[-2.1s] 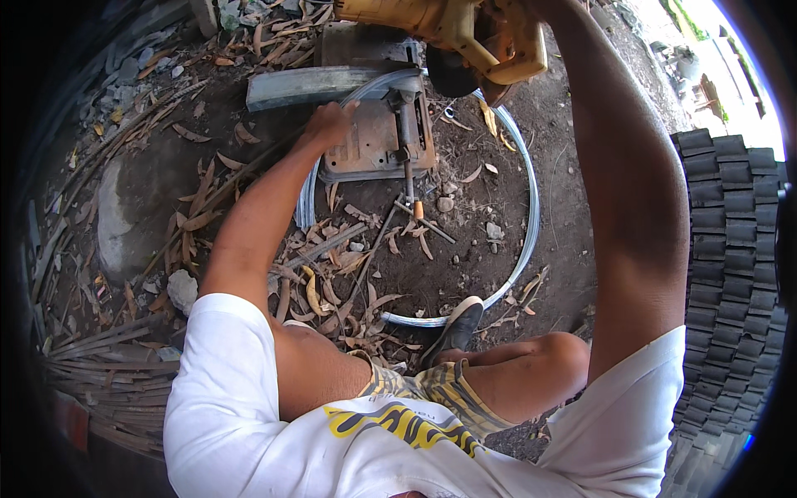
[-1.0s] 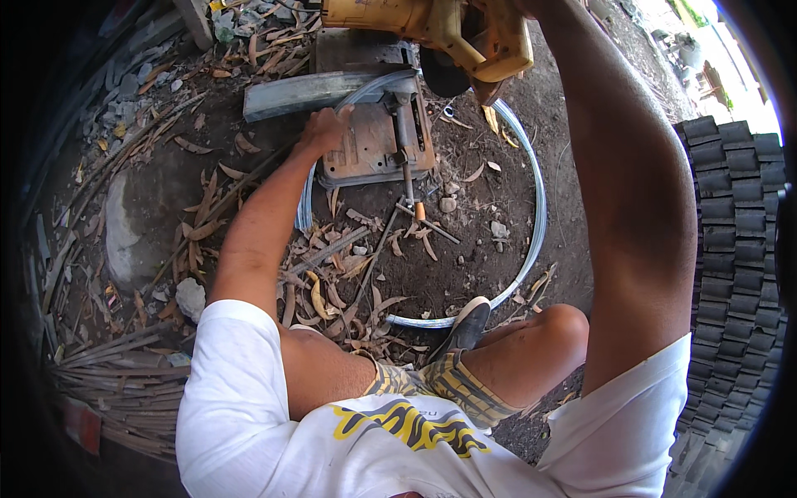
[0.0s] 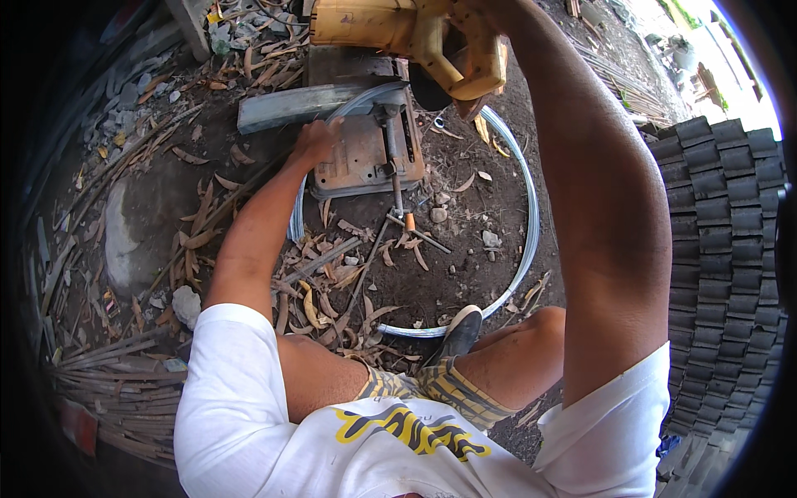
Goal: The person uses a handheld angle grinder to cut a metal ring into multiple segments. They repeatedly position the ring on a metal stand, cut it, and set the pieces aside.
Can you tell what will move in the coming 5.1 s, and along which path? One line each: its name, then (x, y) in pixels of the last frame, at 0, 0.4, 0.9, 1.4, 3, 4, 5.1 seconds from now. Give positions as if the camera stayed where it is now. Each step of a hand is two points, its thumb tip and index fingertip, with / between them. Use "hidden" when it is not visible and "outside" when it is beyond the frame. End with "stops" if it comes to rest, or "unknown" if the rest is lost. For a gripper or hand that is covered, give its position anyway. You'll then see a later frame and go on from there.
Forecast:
right hand: outside outside (442, 1)/outside outside outside outside outside

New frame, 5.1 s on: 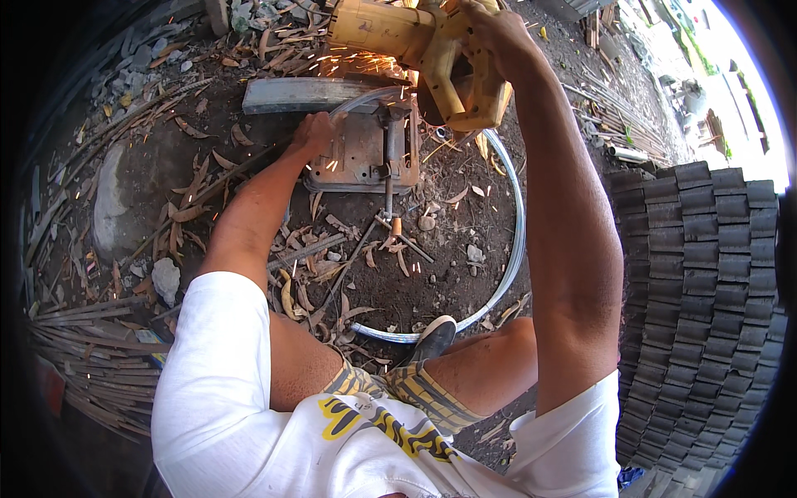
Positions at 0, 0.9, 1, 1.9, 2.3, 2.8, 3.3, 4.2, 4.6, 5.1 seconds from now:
large silver wire ring bundle: (519, 222) (512, 204) (512, 203) (506, 205) (504, 205) (515, 216) (508, 207) (507, 210) stops
right hand: (462, 3)/(464, 6) (463, 5)/(468, 24) (464, 5)/(470, 24) (459, 7)/(468, 33) (460, 8)/(468, 31) (462, 16)/(469, 37) (462, 12)/(470, 32) (461, 14)/(466, 36) (460, 16)/(466, 39) (460, 24)/(468, 46)

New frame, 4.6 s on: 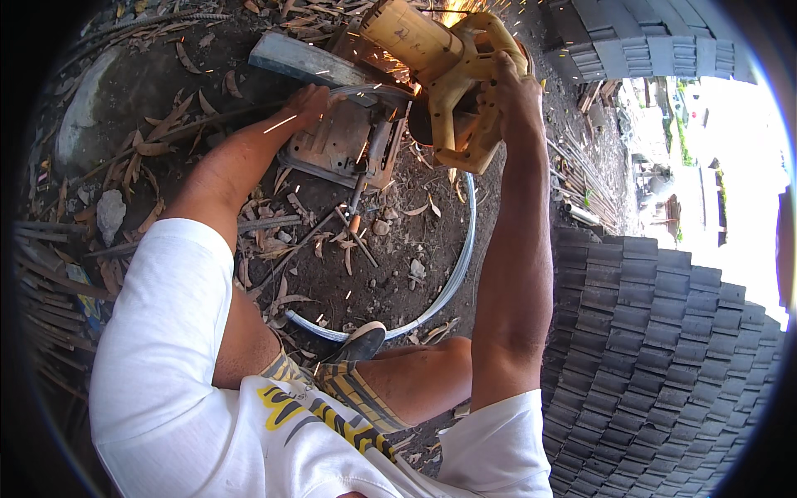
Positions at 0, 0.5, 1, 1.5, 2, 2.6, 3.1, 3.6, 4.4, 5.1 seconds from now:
yellow chop saw head: (452, 82) (449, 84) (468, 69) (480, 56) (480, 71) stops
large silver wire ring bundle: (471, 237) (470, 240) (480, 233) (480, 233) (480, 233) (467, 268) (471, 247) (513, 274) (576, 287) (601, 338)
curved silver wire bundle segment: hidden hidden (303, 99) (221, 104) (179, 134) (154, 137) (151, 152) (170, 146) (197, 135) (197, 135)
left hand: (343, 100)/(323, 99) (344, 97)/(321, 98) (323, 97)/(303, 98) (258, 73)/(238, 98) (188, 90)/(183, 110) (171, 115)/(167, 125) (157, 119)/(151, 131) (162, 130)/(165, 125) (512, 156)/(537, 131) (574, 234)/(570, 220)
right hand: (498, 52)/(490, 73) (492, 59)/(487, 80) (512, 35)/(502, 51) (538, 23)/(540, 32) (518, 239)/(518, 241) (427, 301)/(435, 311) (420, 306)/(429, 310) (465, 307)/(460, 313) (517, 312)/(508, 320) (510, 377)/(496, 378)

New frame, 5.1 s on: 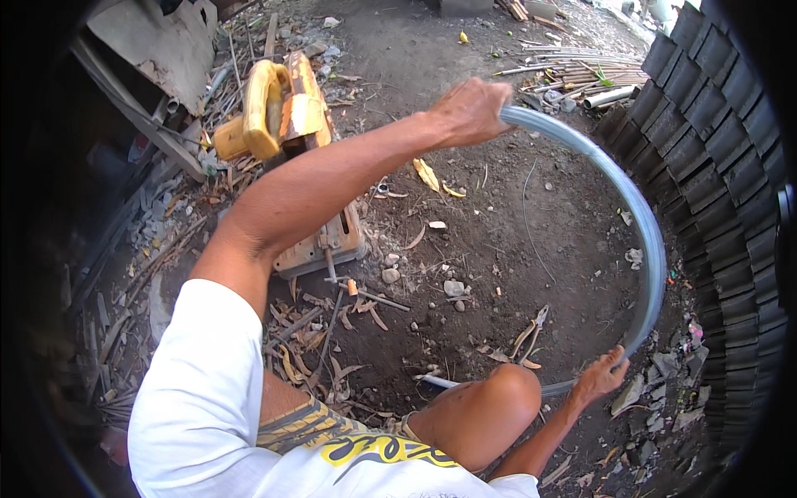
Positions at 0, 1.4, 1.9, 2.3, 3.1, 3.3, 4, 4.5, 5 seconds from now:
yellow chop saw head: (274, 115) (274, 115) (274, 115) (274, 115) (274, 115) (274, 115) (272, 124) (285, 128) (288, 143)
large silver wire ring bundle: (641, 212) (371, 188) (368, 177) (383, 170) (432, 186) (415, 181) (397, 174) (396, 180) (406, 182)
left hand: (516, 124)/(499, 115) (287, 247)/(281, 263) (277, 217)/(269, 226) (281, 210)/(270, 221) (275, 211)/(275, 225) (281, 209)/(277, 219) (285, 212)/(283, 221) (284, 213)/(282, 222) (278, 218)/(277, 227)
right hand: (621, 346)/(610, 355) (469, 222)/(490, 225) (449, 215)/(467, 219) (449, 208)/(463, 206) (500, 364)/(503, 370) (500, 379)/(503, 384) (263, 76)/(275, 66) (287, 77)/(292, 64) (282, 80)/(284, 69)

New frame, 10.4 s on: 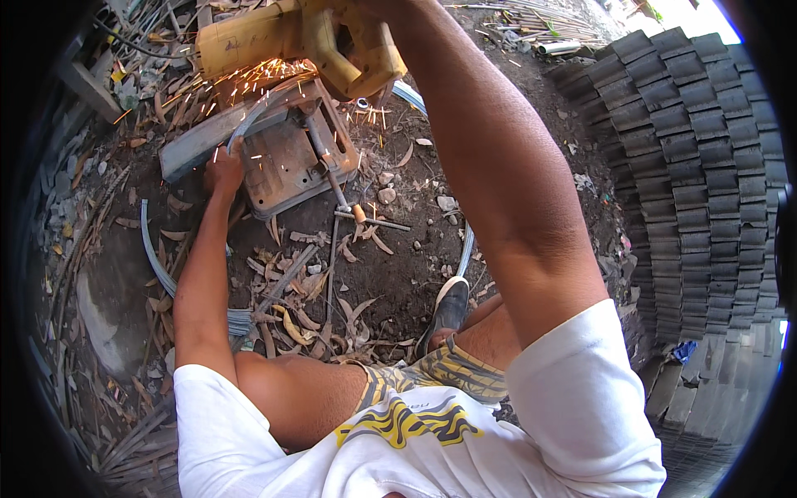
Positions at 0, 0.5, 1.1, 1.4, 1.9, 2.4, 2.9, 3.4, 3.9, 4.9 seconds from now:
yellow chop saw head: (318, 40) (348, 100) (313, 41) (315, 37) (316, 38) (316, 38) (316, 39) (314, 43) (315, 35) (321, 13)
large silver wire ring bundle: (411, 96) (429, 127) (425, 117) (425, 115) (424, 115) (424, 116) (428, 120) (431, 122) (435, 139) (435, 139)
curved silver wire bundle segment: hidden hidden hidden hidden hidden hidden hidden hidden (238, 158) (171, 298)
left hand: (240, 138)/(228, 150) (241, 134)/(225, 148) (244, 139)/(232, 154) (244, 140)/(232, 154) (245, 139)/(233, 155) (246, 140)/(235, 156) (248, 140)/(236, 157) (249, 143)/(238, 159) (248, 145)/(237, 160) (154, 283)/(170, 292)
right hand: outside outside outside outside outside outside/(346, 3) outside/(348, 3) outside/(346, 9) outside outside

